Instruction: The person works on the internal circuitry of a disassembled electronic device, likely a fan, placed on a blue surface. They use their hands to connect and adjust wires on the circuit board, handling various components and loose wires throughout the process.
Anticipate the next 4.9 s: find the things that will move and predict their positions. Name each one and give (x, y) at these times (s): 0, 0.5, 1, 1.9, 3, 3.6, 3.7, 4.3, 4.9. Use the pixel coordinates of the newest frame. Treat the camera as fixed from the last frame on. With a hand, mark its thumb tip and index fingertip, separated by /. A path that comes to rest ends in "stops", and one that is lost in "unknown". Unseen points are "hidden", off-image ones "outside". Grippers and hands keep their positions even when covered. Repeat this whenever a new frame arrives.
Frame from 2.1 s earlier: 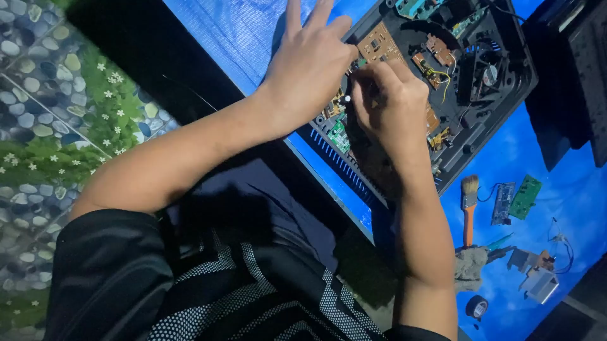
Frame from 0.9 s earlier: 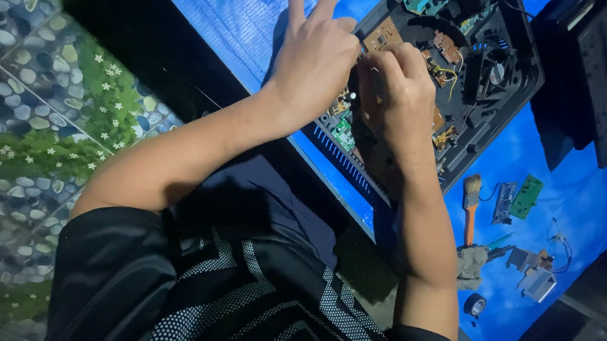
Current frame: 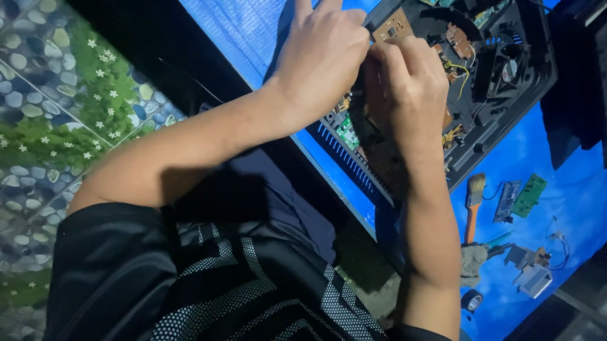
short white wire: (381, 80) (389, 77) (378, 56) hidden hidden hidden hidden (342, 70) (358, 67)
left hand: (360, 40)/(356, 46) (358, 40)/(355, 48) (360, 41)/(355, 46) (352, 43)/(349, 50) (355, 51)/(351, 52) (348, 67)/(352, 56) (340, 88)/(344, 77) (333, 112)/(329, 104) (345, 117)/(325, 96)
right hand: (372, 56)/(375, 49) (374, 56)/(381, 47) (372, 58)/(378, 48) (379, 78)/(390, 55) (353, 94)/(357, 87) (349, 101)/(357, 93) (347, 105)/(355, 95) (357, 90)/(360, 86) (364, 84)/(365, 82)

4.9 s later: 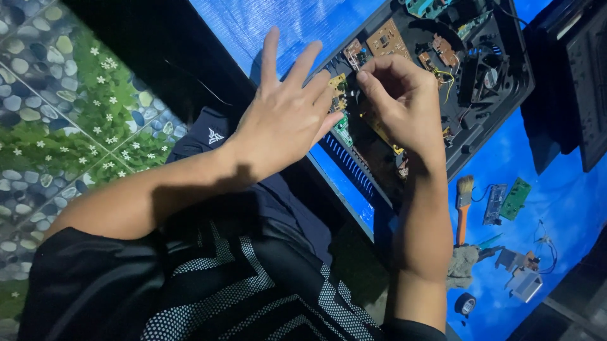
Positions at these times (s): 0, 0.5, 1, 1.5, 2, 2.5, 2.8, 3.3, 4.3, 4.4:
short white wire: (355, 62) (355, 59) (351, 57) (348, 59) (347, 60) (347, 62) (345, 65) (345, 69) (350, 62) (350, 62)
left hand: (343, 110)/(323, 90) (344, 112)/(320, 92) (346, 111)/(322, 95) (345, 111)/(322, 92) (346, 111)/(318, 96) (345, 111)/(318, 93) (344, 112)/(318, 94) (343, 115)/(313, 101) (342, 116)/(319, 99) (339, 117)/(325, 98)
right hand: (361, 77)/(362, 76) (360, 72)/(358, 69) (359, 68)/(356, 63) (354, 73)/(351, 66) (355, 75)/(351, 69) (355, 78)/(352, 70) (354, 80)/(350, 73) (356, 85)/(354, 84) (357, 76)/(353, 72) (358, 76)/(354, 72)

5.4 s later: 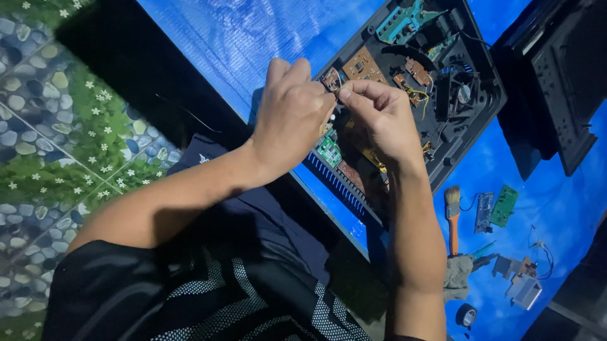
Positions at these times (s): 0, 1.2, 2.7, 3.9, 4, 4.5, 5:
short white wire: (338, 83) (334, 85) (331, 87) stops
left hand: (335, 100)/(324, 109) (331, 120)/(308, 119) (345, 153)/(291, 123) stops
right hand: (347, 95)/(340, 97) (343, 100)/(339, 100) (340, 101)/(337, 101) (335, 105)/(332, 99) stops

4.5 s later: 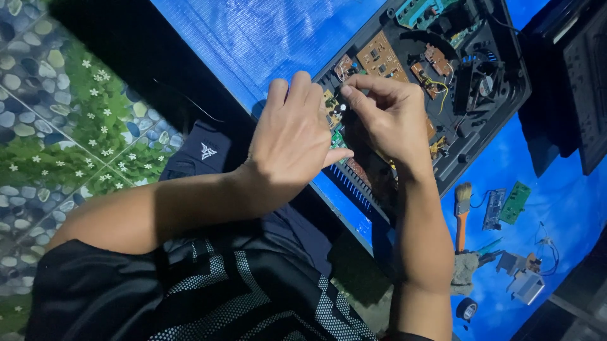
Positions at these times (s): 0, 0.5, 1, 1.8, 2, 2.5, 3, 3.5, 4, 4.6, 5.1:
short white wire: (341, 77) (340, 78) (340, 80) (338, 83) (339, 83) (335, 85) (334, 87) (346, 80) stops
left hand: (350, 151)/(295, 117) (352, 150)/(293, 118) (351, 151)/(295, 121) (350, 150)/(295, 120) (350, 150)/(295, 119) (350, 146)/(297, 125) (350, 146)/(295, 125) (339, 157)/(331, 117) (232, 198)/(216, 168) (230, 156)/(209, 150) (233, 139)/(211, 133)
right hand: (348, 92)/(345, 85) (347, 94)/(345, 86) (346, 95)/(345, 85) (348, 99)/(344, 92) (346, 98)/(343, 92) (345, 102)/(342, 91) (353, 98)/(346, 90) (384, 89)/(382, 76) (365, 122)/(366, 106) (492, 133)/(500, 115) (594, 225)/outside

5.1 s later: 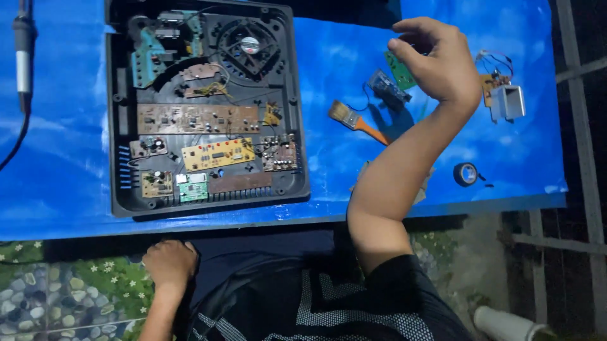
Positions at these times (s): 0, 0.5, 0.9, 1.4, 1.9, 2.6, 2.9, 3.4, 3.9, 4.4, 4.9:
thin black wire: (365, 104) (365, 104) (342, 118) hidden hidden hidden hidden hidden hidden hidden hidden
left hand: (184, 243)/(169, 253) (174, 257)/(155, 266) (181, 258)/(162, 265) (204, 264)/(185, 285) (211, 237)/(204, 238) (211, 269)/(229, 266) (210, 277)/(232, 271) (204, 276)/(220, 273) (208, 273)/(222, 272) (219, 270)/(225, 279) (217, 261)/(212, 283)
right hand: (393, 46)/(398, 23) (356, 80)/(349, 58) (337, 104)/(334, 95) (328, 79)/(326, 66) (207, 230)/(196, 226) (227, 271)/(225, 279) (236, 275)/(237, 280) (236, 270)/(228, 274) (251, 263)/(233, 262) (256, 253)/(248, 260) (256, 244)/(248, 245)

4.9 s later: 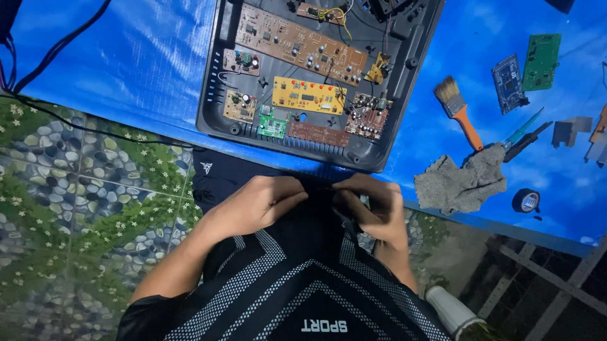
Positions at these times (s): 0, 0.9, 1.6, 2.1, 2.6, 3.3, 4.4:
left hand: (302, 192)/(290, 210) (302, 188)/(294, 198) (321, 201)/(319, 207) (312, 184)/(305, 203) (294, 181)/(287, 192) (308, 187)/(297, 197) (314, 196)/(315, 197)
right hand: (343, 190)/(335, 189) (356, 182)/(349, 179) (342, 186)/(337, 181) (339, 189)/(331, 184) (355, 199)/(347, 190) (364, 225)/(361, 223) (319, 204)/(314, 203)

